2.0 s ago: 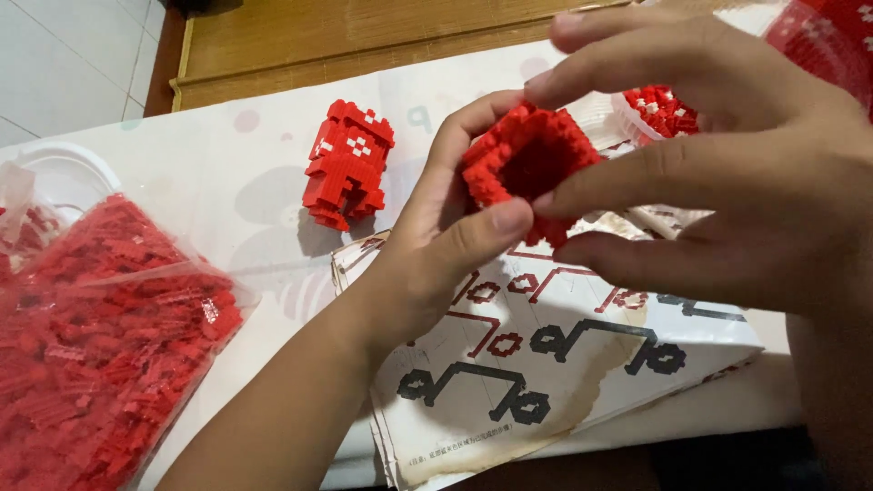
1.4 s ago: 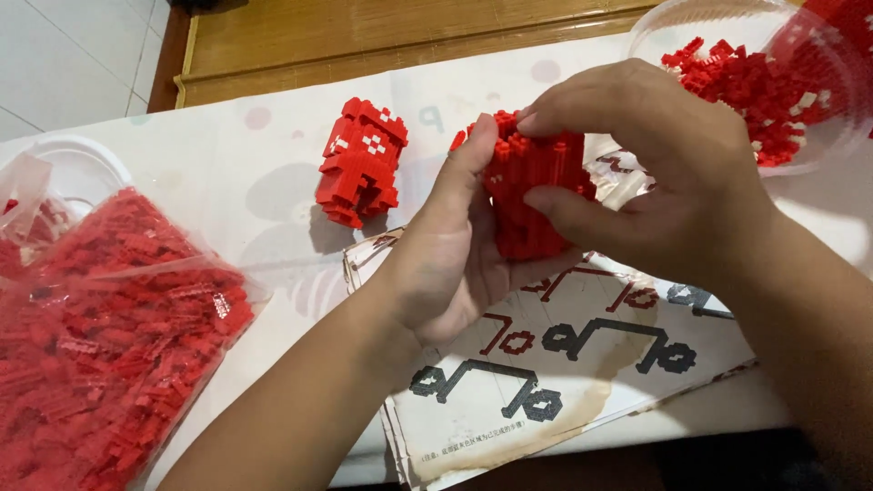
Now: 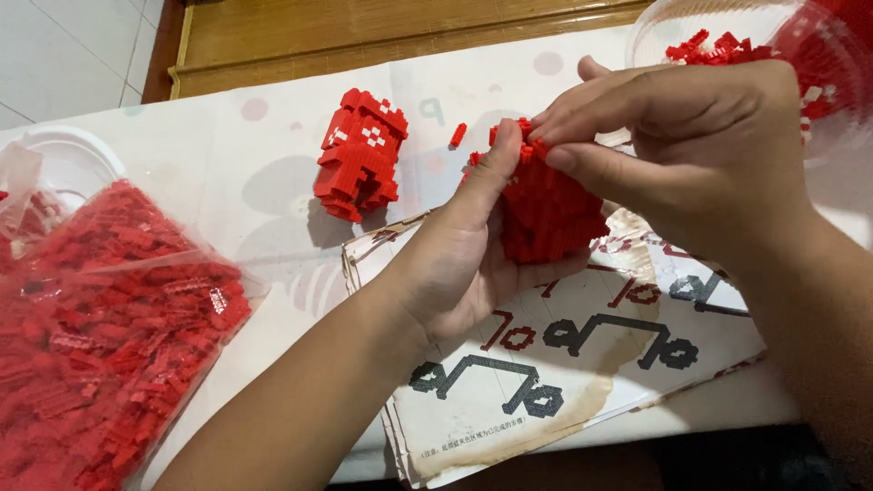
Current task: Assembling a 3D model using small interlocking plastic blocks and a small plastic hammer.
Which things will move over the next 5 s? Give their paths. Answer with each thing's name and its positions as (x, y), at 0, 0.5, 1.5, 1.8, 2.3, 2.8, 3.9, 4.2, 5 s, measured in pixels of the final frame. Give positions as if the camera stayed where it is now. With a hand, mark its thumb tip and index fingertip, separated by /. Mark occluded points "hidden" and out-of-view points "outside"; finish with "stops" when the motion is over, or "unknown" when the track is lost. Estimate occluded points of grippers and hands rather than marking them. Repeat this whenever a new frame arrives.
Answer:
hollow red block assembly: (546, 198) (560, 191) (600, 235) (579, 242) (576, 231) (586, 239) stops
small white plastic hammer: (693, 239) (693, 239) (693, 239) (694, 254) (794, 235) (714, 299) (693, 288) outside (686, 277)
left hand: (509, 123)/(578, 164) (546, 145)/(578, 168) (611, 267)/(613, 184) (589, 281)/(608, 183) (609, 277)/(608, 187) (628, 287)/(618, 196) (633, 288)/(621, 194) (624, 284)/(614, 193) (627, 285)/(613, 192)
right hand: (543, 155)/(561, 144) (591, 192)/(577, 97) (739, 285)/(744, 260) (756, 305)/(760, 294) (831, 331)/(825, 355) (806, 408)/(799, 381) (792, 394)/(788, 390) outside (799, 373)/(795, 381)

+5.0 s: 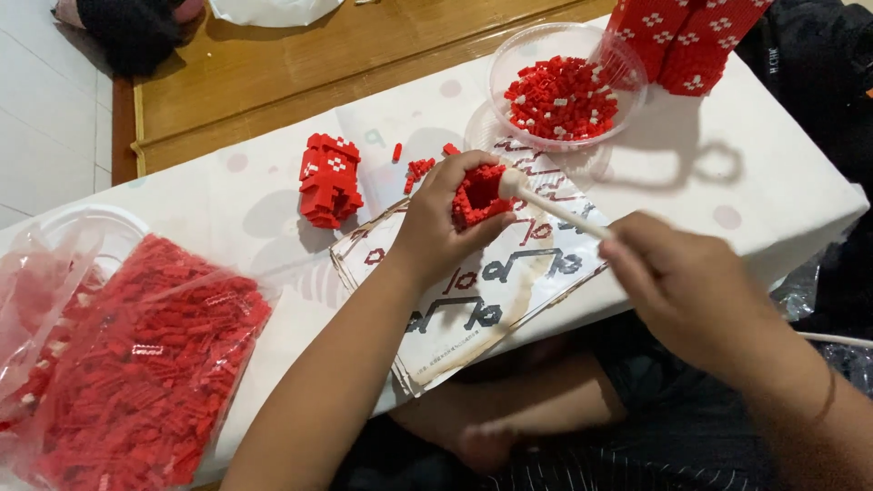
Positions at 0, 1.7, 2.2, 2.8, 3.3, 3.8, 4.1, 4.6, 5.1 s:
hollow red block assembly: (483, 195) (429, 173) (427, 173) (433, 174) (433, 173) (429, 168) (432, 172) stops
left hand: (511, 218)/(495, 165) (462, 193)/(427, 148) (462, 187)/(425, 162) (470, 190)/(428, 161) (468, 189)/(429, 155) (465, 181)/(436, 150) (471, 186)/(434, 146) (474, 186)/(440, 139) (474, 193)/(440, 140)

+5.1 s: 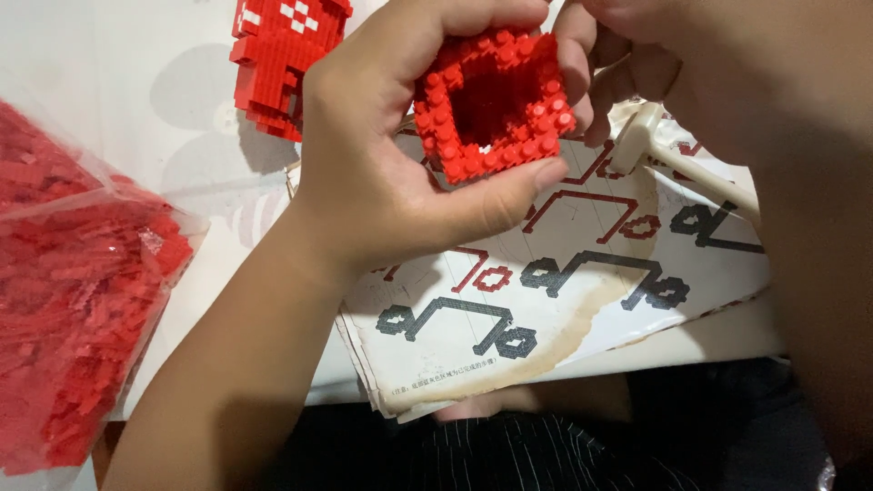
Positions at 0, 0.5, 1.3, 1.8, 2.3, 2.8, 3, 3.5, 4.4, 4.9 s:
hollow red block assembly: (494, 104) (494, 109) (500, 148) (516, 146) (542, 115) (436, 59) outside (507, 84) (520, 171) (537, 186)
left hand: (565, 163)/(526, 17) (570, 167)/(529, 21) (563, 193)/(570, 70) (548, 204)/(530, 139) (488, 169)/(528, 136) (398, 120)/outside outside (519, 153)/(479, 6) (506, 247)/(488, 149) (521, 256)/(484, 180)
right hand: (604, 17)/(572, 66) (587, 8)/(576, 83) outside/(542, 6) outside/(536, 26) (577, 44)/(536, 36) (549, 43)/(537, 41) (538, 52)/(527, 29) (553, 77)/(569, 71) (557, 139)/(553, 118) (579, 51)/(572, 41)

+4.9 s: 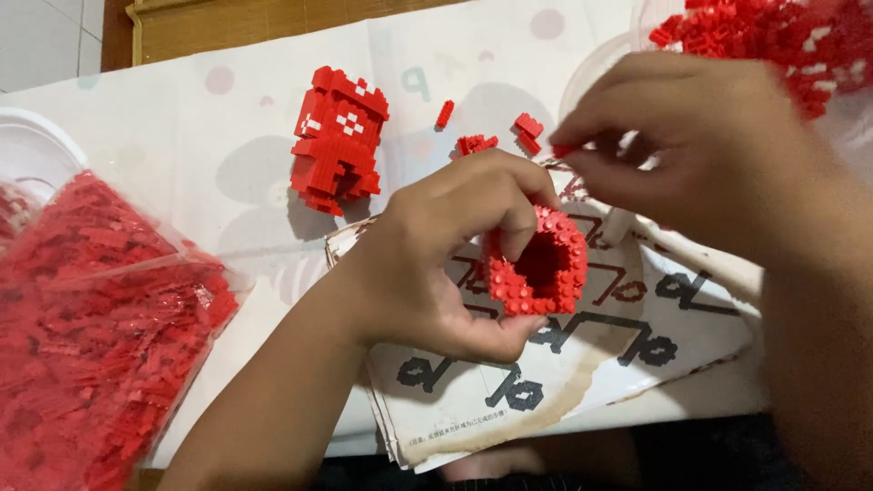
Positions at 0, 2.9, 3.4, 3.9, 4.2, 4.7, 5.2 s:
hollow red block assembly: (537, 262) (518, 288) (520, 285) (523, 264) (536, 281) (532, 285) (530, 294)
small white plastic hammer: (621, 225) (621, 225) (621, 225) (621, 225) (621, 225) (753, 360) hidden
left hand: (527, 315)/(497, 258) (528, 337)/(529, 268) (522, 331)/(527, 268) (531, 325)/(569, 217) (555, 334)/(585, 228) (541, 335)/(574, 246) (544, 334)/(578, 260)

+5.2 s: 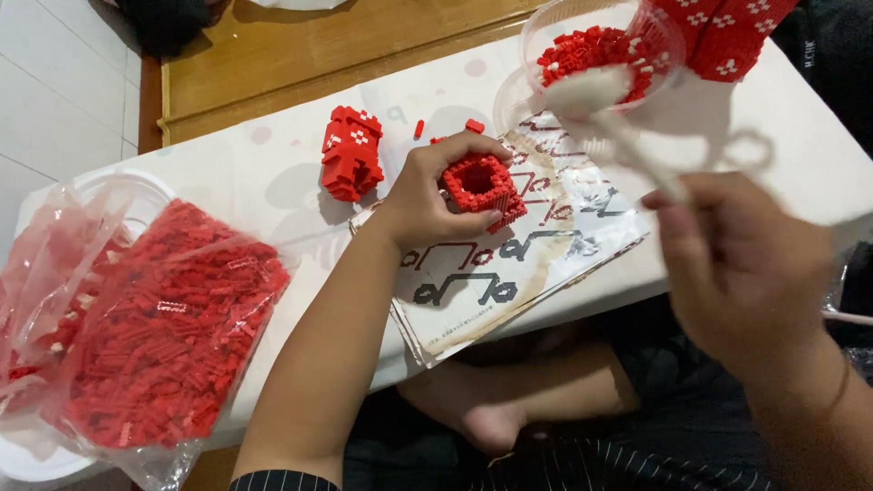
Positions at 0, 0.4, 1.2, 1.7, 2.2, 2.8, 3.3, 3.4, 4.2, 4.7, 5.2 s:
small white plastic hammer: (625, 140) (552, 208) (585, 175) (586, 177) (557, 194) (585, 180) (602, 168) (534, 220) (544, 219) (584, 191) (673, 175)
right hand: (661, 207)/(648, 204) (610, 245)/(614, 238) (619, 249)/(620, 244) (608, 251)/(621, 252) (598, 259)/(610, 262) (628, 253)/(623, 250) (606, 254)/(610, 256) (603, 255)/(605, 255) (604, 263)/(618, 269) (631, 249)/(624, 257) (663, 252)/(649, 261)

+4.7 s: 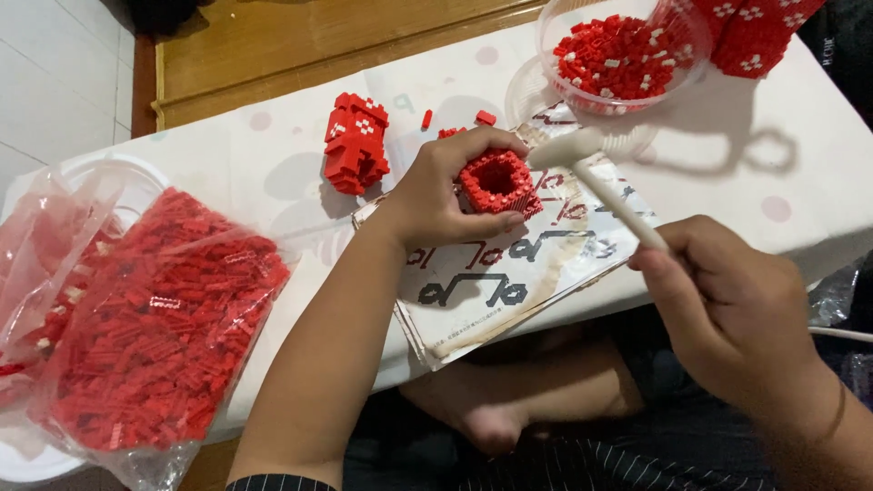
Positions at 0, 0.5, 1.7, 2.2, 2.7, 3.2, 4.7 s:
hollow red block assembly: (499, 187) (505, 188) (505, 190) (505, 189) (503, 190) (494, 177) (575, 224)
small white plastic hammer: (603, 191) (701, 177) (684, 197) (606, 218) (578, 225) (594, 176) hidden
left hand: (519, 221)/(524, 153) (520, 226)/(530, 157) (525, 230)/(531, 159) (524, 230)/(532, 160) (525, 230)/(530, 161) (493, 180)/(509, 138) (590, 248)/(570, 180)
right hand: (653, 254)/(644, 263) (689, 260)/(671, 267) (660, 276)/(662, 279) (642, 289)/(651, 293) (648, 275)/(650, 285) (628, 205)/(647, 249) (600, 174)/(600, 169)

